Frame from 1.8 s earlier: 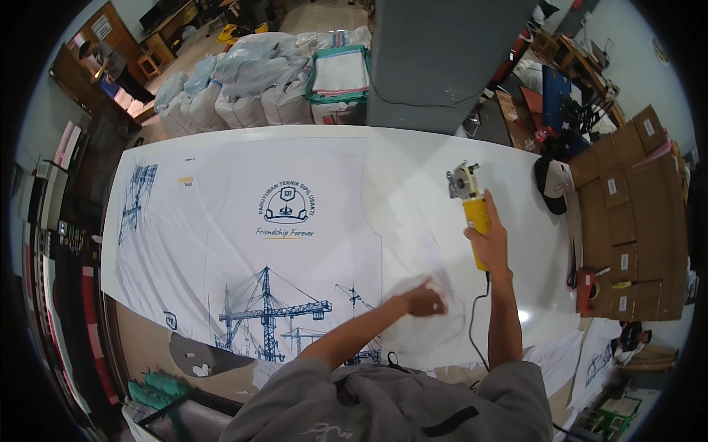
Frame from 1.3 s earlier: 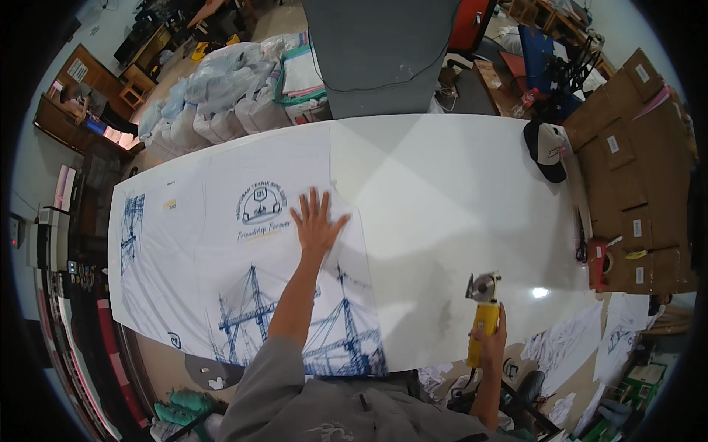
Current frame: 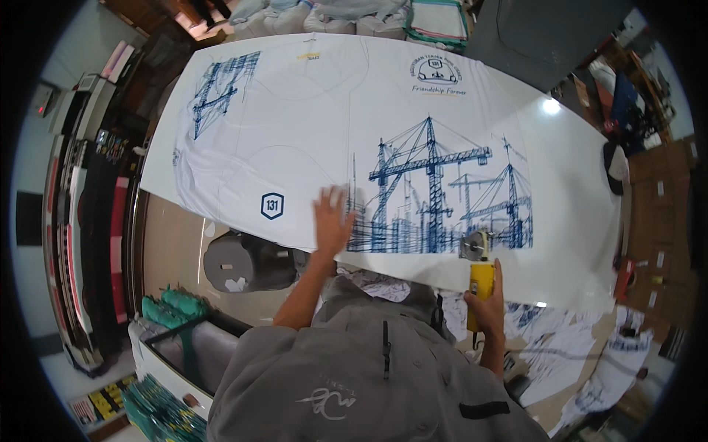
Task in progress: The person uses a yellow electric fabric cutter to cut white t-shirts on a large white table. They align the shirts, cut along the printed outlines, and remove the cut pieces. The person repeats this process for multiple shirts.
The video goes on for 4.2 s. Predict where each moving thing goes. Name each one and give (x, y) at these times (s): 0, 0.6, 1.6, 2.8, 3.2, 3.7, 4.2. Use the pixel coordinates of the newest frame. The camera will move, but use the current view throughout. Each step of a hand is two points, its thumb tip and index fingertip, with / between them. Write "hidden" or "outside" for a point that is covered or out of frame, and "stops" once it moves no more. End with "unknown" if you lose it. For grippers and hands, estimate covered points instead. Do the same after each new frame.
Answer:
yellow electric fabric cutter: (481, 276) (359, 294) (360, 255) (364, 145) (364, 100) (398, 165) (427, 232)
left hand: (357, 215)/(345, 192) (327, 230)/(317, 200) (332, 240)/(319, 201) (334, 243)/(323, 207) (334, 245)/(323, 211) (298, 195)/(286, 168) (265, 208)/(246, 186)
right hand: (467, 297)/(494, 261) (350, 314)/(373, 286) (354, 278)/(374, 243) (360, 165)/(375, 126) (359, 119)/(375, 84) (389, 187)/(420, 152) (415, 248)/(451, 216)

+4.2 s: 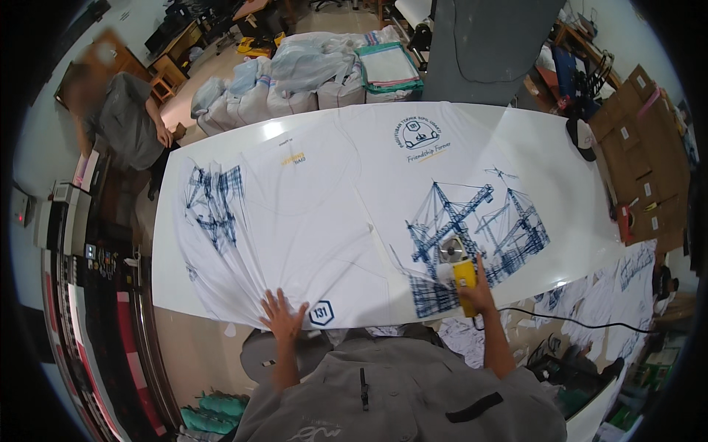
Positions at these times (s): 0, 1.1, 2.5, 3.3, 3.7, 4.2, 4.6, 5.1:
yellow electric fabric cutter: (462, 274) (373, 218) (375, 180) (359, 143) (340, 117) (416, 166) (541, 248) (576, 291)
white shirt panel with round logo and blue cranes: (454, 201) (454, 201) (454, 201) (454, 201) (454, 201) (454, 201) (442, 193) (490, 209)
white fabric with sleeve prints and yellow lettering: (277, 232) (281, 227) (286, 226) (283, 226) (280, 222) (276, 228) (258, 217) (258, 217)
left hand: (306, 305)/(278, 289) (280, 253)/(262, 228) (280, 257)/(262, 233) (278, 259)/(261, 234) (280, 257)/(263, 234) (253, 239)/(239, 224) (425, 240)/(432, 216) (570, 193)/(564, 180)
right hand: (459, 292)/(477, 253) (371, 240)/(382, 202) (375, 198)/(383, 163) (366, 160)/(362, 129) (346, 131)/(342, 102) (412, 187)/(429, 149) (532, 263)/(551, 239) (566, 299)/(588, 285)

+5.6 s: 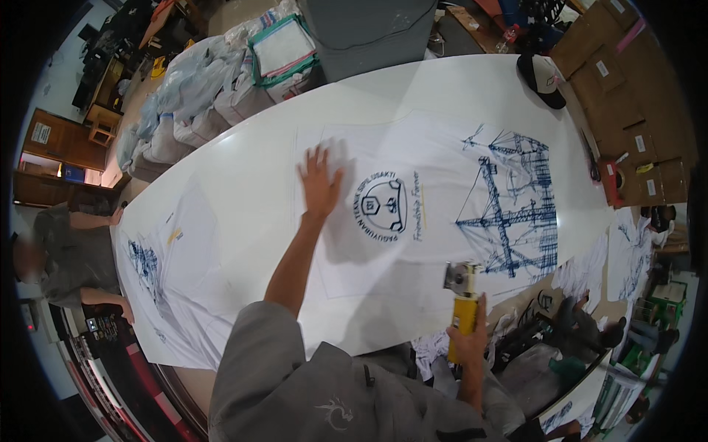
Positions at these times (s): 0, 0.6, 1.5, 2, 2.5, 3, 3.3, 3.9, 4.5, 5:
yellow electric fabric cutter: (465, 311) (349, 339) (340, 293) (328, 245) (317, 282) (320, 266) (326, 260) (334, 232) (328, 188) (322, 214)
left hand: (343, 173)/(329, 152) (315, 312)/(314, 289) (318, 313)/(317, 289) (319, 312)/(319, 290) (286, 286)/(286, 272) (283, 291)/(284, 278) (284, 293)/(283, 281) stops
right hand: (451, 330)/(483, 296) (348, 357)/(360, 328) (343, 316)/(349, 279) (330, 271)/(336, 227) (309, 297)/(333, 268) (309, 280)/(337, 254) (316, 277)/(342, 246) (330, 255)/(347, 213) (333, 216)/(335, 169) (317, 235)/(335, 194)

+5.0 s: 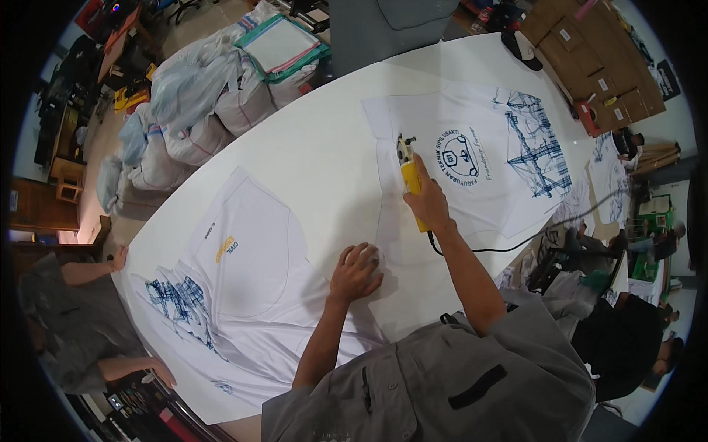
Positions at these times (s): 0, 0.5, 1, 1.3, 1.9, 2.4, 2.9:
yellow electric fabric cutter: (410, 175) (400, 119) (435, 125) (516, 206) (541, 216) (539, 189) (514, 189)
white shirt panel with round logo and blue cranes: (488, 159) (488, 159) (488, 159) (488, 159) (495, 158) (395, 220) (414, 259)
narrow white fabric strip: (389, 221) (388, 209) (385, 197) (460, 283) hidden hidden hidden
left hand: (379, 274)/(376, 263) (382, 276)/(377, 266) (378, 259)/(377, 251) (467, 312)/(468, 304) (434, 235)/(427, 215) (349, 197)/(319, 193) (445, 316)/(439, 297)
right hand: (409, 197)/(420, 154) (399, 138)/(408, 100) (433, 145)/(450, 113) (511, 228)/(534, 186) (538, 235)/(552, 203) (541, 207)/(544, 170) (523, 204)/(513, 170)

